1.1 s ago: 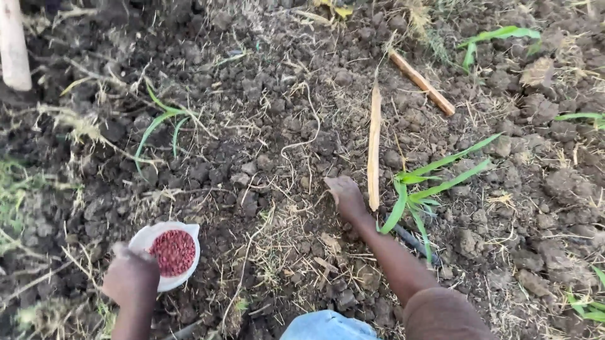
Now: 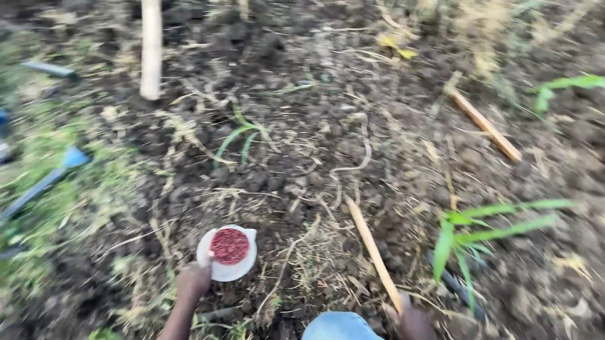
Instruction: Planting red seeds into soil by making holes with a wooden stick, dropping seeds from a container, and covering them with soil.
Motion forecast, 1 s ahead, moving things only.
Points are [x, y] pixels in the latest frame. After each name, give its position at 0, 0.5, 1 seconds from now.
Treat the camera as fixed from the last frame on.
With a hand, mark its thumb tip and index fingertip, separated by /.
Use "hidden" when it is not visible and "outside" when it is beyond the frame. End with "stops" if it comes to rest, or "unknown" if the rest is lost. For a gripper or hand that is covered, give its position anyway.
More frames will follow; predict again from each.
white plastic jug of red seeds: [227, 252] [223, 275] [278, 281]
left hand: [211, 257]/[204, 269] [218, 317]/[248, 320] [295, 320]/[293, 311]

